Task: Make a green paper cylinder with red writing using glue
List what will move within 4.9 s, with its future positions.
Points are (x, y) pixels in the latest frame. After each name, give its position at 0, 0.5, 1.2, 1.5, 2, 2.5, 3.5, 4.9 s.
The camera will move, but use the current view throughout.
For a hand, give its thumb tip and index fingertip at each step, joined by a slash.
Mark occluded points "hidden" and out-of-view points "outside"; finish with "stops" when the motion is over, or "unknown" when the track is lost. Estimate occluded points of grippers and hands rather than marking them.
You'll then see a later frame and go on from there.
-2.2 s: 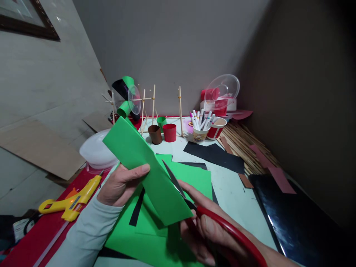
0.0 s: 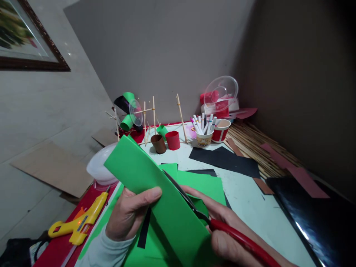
red-handled scissors: (210, 222) (221, 193) (212, 176) (223, 179) stops
green paper strip: (157, 197) (161, 200) (145, 177) (160, 188) (162, 185) (161, 186) (139, 201) (160, 192)
left hand: (164, 187)/(165, 171) (166, 188)/(165, 176) (155, 172)/(155, 164) (168, 184)/(172, 177) (167, 172)/(171, 171) (164, 170)/(169, 170) (144, 195)/(143, 182) (157, 174)/(144, 150)
right hand: (202, 233)/(179, 189) (225, 187)/(200, 166) (220, 183)/(216, 177) (197, 211)/(191, 191) outside unknown

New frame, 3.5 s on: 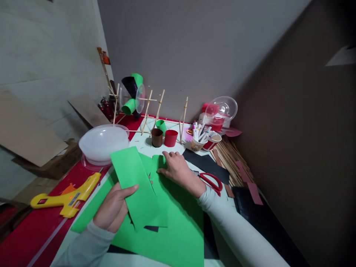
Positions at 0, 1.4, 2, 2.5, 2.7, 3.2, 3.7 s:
green paper strip: (137, 187) (171, 187) (164, 174) (165, 199) (167, 199) (170, 196) (163, 195)
left hand: (144, 184)/(140, 171) (172, 173)/(153, 145) (154, 172)/(141, 167) (144, 158)/(135, 146) (144, 167)/(137, 161) (148, 181)/(138, 172) (145, 182)/(140, 174)
right hand: (158, 168)/(161, 156) (193, 184)/(181, 182) (178, 183)/(173, 181) (174, 198)/(167, 192) (180, 200)/(175, 191) (191, 181)/(190, 176) (187, 194)/(185, 189)

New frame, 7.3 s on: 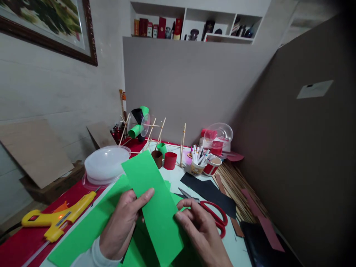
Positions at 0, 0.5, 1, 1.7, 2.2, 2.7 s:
red-handled scissors: (205, 208) (205, 208) (205, 208) (205, 208) (199, 202) (196, 202)
green paper strip: (155, 205) (140, 198) (176, 226) (170, 222) hidden hidden
left hand: (159, 186)/(152, 198) (154, 200)/(151, 204) (153, 196)/(155, 189) (177, 227)/(169, 217) unknown
right hand: (177, 209)/(176, 214) (190, 205)/(186, 204) (205, 196)/(200, 197) (180, 210)/(180, 212) (200, 203)/(196, 201) (201, 207)/(198, 208)

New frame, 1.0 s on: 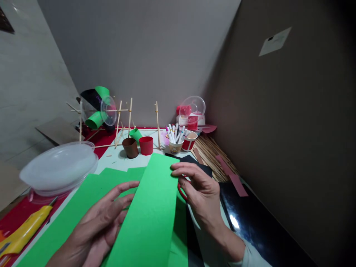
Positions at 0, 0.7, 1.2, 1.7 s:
red-handled scissors: (181, 188) (181, 188) (177, 179) (177, 179)
left hand: (119, 191)/(128, 181) (151, 214)/(145, 204) unknown
right hand: (178, 174)/(172, 177) (151, 197)/(155, 197) (179, 180)/(174, 179) (182, 182)/(179, 183)

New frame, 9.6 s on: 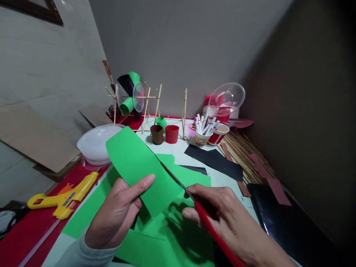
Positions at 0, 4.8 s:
right hand: (180, 209)/(190, 215) (185, 210)/(193, 208)

